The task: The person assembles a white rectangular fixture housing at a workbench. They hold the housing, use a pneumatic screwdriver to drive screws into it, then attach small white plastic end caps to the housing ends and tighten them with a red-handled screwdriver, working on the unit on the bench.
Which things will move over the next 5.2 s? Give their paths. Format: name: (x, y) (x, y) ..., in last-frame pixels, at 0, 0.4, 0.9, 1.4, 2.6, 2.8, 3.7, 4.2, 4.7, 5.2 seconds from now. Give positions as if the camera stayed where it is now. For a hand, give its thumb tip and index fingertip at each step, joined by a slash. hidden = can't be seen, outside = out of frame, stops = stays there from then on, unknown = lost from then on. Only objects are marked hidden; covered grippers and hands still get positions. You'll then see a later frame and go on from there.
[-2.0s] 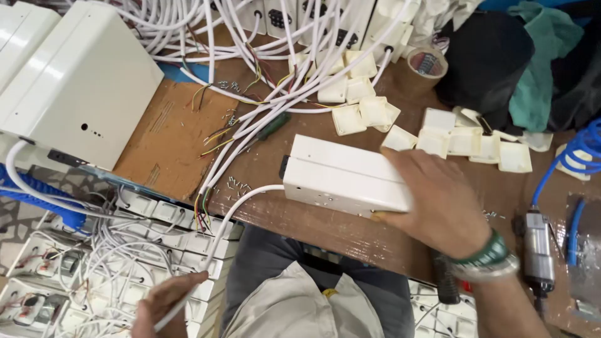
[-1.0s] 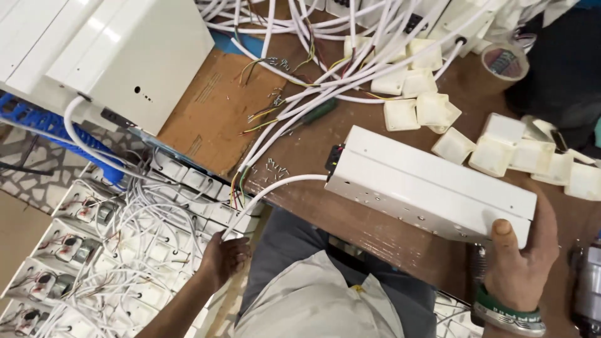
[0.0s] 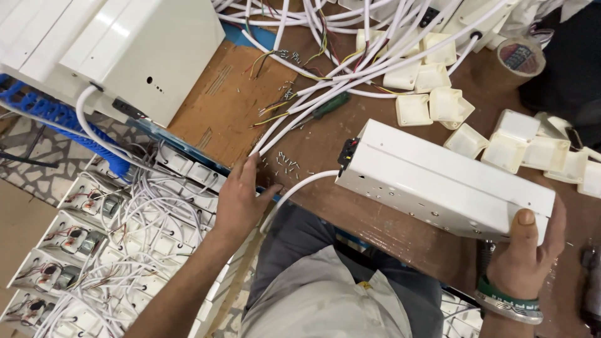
white rectangular housing with cable: (445, 182) (445, 186) (447, 185) (451, 186) (451, 181) (452, 182) (450, 185) (450, 184) (456, 182) (462, 187)
green-handled screwdriver: (325, 107) (325, 107) (325, 107) (325, 107) (318, 86) (315, 82) (309, 83) stops
small pile of screws: (287, 165) (286, 167) hidden hidden (323, 152) stops
left hand: (277, 188)/(257, 154) (289, 186)/(270, 151) (316, 178)/(314, 138) (360, 144)/(367, 124) (290, 88)/(295, 90) (283, 86)/(285, 79) (313, 137)/(313, 139) (252, 97)/(259, 87) (382, 130)/(408, 120) (373, 110)/(403, 124)
right hand: (526, 212)/(533, 181) (529, 217)/(541, 190) (539, 222)/(532, 199) (541, 223)/(541, 192) (548, 214)/(537, 187) (550, 216)/(537, 191) (550, 226)/(533, 204) (550, 227)/(530, 207) (599, 228)/(554, 186) (586, 244)/(566, 212)

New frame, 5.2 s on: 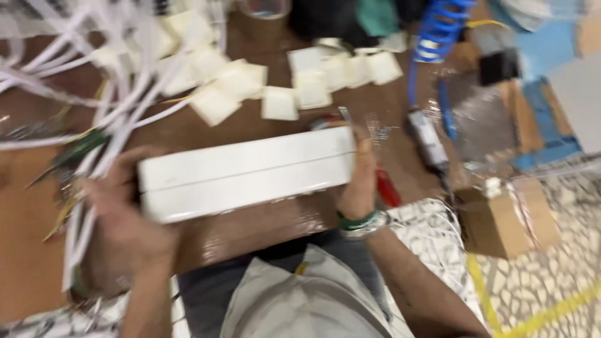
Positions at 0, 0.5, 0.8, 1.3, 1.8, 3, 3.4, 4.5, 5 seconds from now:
white rectangular housing with cable: (248, 175) (232, 187) (233, 183) (226, 187) (219, 188) (222, 190) (196, 199) (192, 196) (201, 195)
red-tipped mallet with black grip: hidden (335, 175) (333, 163) (353, 189) (346, 185) (337, 192) (343, 174) (85, 268) (93, 269)
left hand: (83, 188)/(156, 156) (255, 169)/(235, 151) (286, 163)/(262, 134) (269, 161)/(256, 145) (261, 159)/(248, 147) (179, 180)/(165, 161) (301, 298)/(294, 225) (32, 254)/(66, 289) (45, 253)/(78, 291)
right hand: (357, 144)/(335, 126) (352, 196)/(363, 177) (344, 190)/(346, 168) (353, 199)/(337, 229) (346, 191)/(331, 220) (330, 195)/(337, 182) (322, 237)/(340, 185) (147, 233)/(137, 152) (149, 233)/(145, 152)

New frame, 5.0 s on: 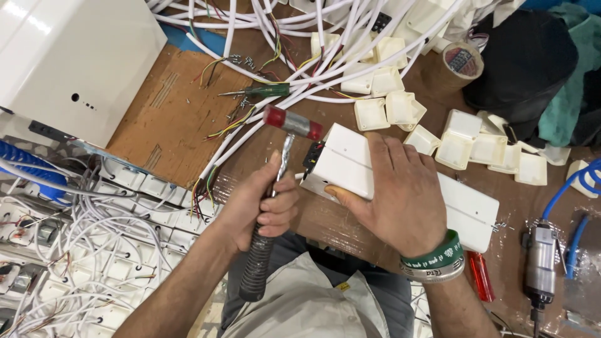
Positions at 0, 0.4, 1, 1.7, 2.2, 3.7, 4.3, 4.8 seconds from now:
white rectangular housing with cable: (400, 188) (419, 181) (430, 187) (438, 184) (444, 192) (421, 188) stops
red-tipped mallet with black grip: (277, 183) (274, 180) (533, 279) (480, 264) (469, 267) stops
silver pneumatic screwdriver: (541, 263) (541, 263) (541, 263) (541, 263) (541, 263) outside outside outside
left hand: (273, 154)/(274, 191) (272, 169)/(286, 208) (471, 246)/(454, 164) (468, 245)/(462, 172) (471, 247)/(469, 174) (274, 162)/(267, 157) (414, 252)/(421, 238) (416, 253)/(422, 239)
right hand: (330, 186)/(374, 132) (339, 189)/(373, 136) (526, 291)/(530, 275) (471, 279)/(489, 262) (501, 267)/(519, 258) outside outside outside

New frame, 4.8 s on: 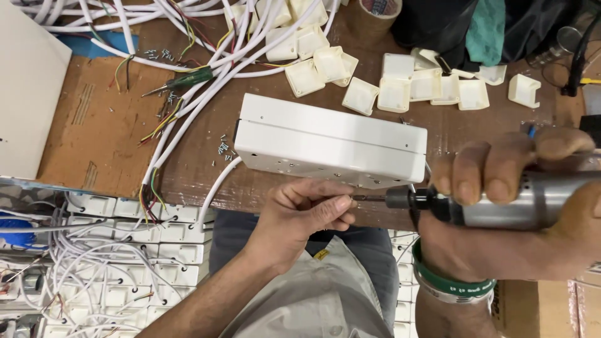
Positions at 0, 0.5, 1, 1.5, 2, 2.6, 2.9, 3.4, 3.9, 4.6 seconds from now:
silver pneumatic screwdriver: (516, 202) (515, 199) (568, 92) (521, 66) (520, 69) (511, 56) (537, 67) (555, 84) (561, 80) (537, 74)
left hand: (341, 207)/(346, 192) (352, 215)/(354, 205) (409, 153)/(424, 104) (410, 156)/(409, 116) (411, 158)/(415, 115) (408, 155)/(410, 112) (408, 195)/(394, 133) (403, 195)/(395, 133) (404, 192)/(393, 134) (359, 170)/(345, 155)
right hand: (595, 196)/(557, 154) (588, 198)/(535, 153) (493, 97)/(541, 35) (467, 68)/(464, 43) (440, 87)/(456, 51) (437, 77)/(450, 37) (449, 96)/(460, 56) (463, 109)/(469, 71) (469, 106)/(473, 76) (503, 56)/(480, 63)

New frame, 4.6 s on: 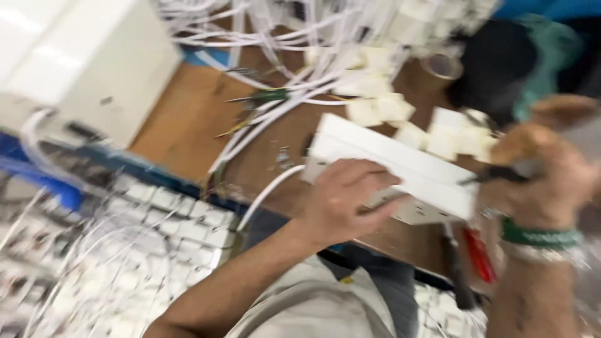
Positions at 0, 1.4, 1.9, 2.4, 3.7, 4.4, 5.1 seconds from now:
silver pneumatic screwdriver: (568, 155) (504, 128) (484, 116) (439, 34) (423, 52) (435, 57) (434, 57)
left hand: (402, 197)/(394, 180) (332, 170)/(340, 158) (337, 165)/(339, 151) (337, 128)/(337, 81) (366, 184)/(349, 118) (366, 184)/(346, 120) (365, 184)/(342, 122)
right hand: (539, 135)/(517, 137) (514, 102)/(499, 84) (511, 87)/(488, 72) (421, 8)/outside (361, 75)/(368, 46) (367, 83)/(375, 60) (369, 85)/(367, 63)

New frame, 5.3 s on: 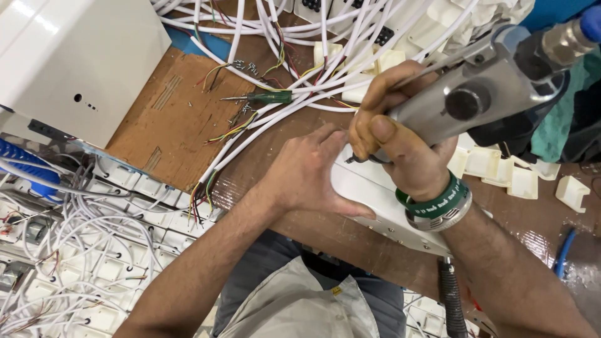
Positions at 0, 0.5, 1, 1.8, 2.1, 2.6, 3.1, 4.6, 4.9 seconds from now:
white rectangular housing with cable: (402, 199) (403, 199) (403, 197) (398, 217) (391, 221) (401, 255) (401, 255) (388, 247) (385, 252)
silver pneumatic screwdriver: (453, 103) (451, 104) (444, 101) (428, 91) (429, 89) outside (516, 280) (518, 294) (518, 294)
left hand: (366, 211)/(345, 145) (367, 211)/(346, 144) (368, 209)/(348, 142) (366, 212)/(352, 140) (362, 216)/(346, 145) outside (336, 241)/(342, 195) (312, 265)/(275, 208) (306, 260)/(277, 207)
right hand: (375, 126)/(377, 98) (375, 128)/(379, 106) (372, 126)/(373, 103) (372, 108)/(375, 90) (375, 94)/(374, 68) (582, 268)/outside (497, 284)/(540, 291) (397, 287)/(429, 245) (397, 290)/(417, 260)

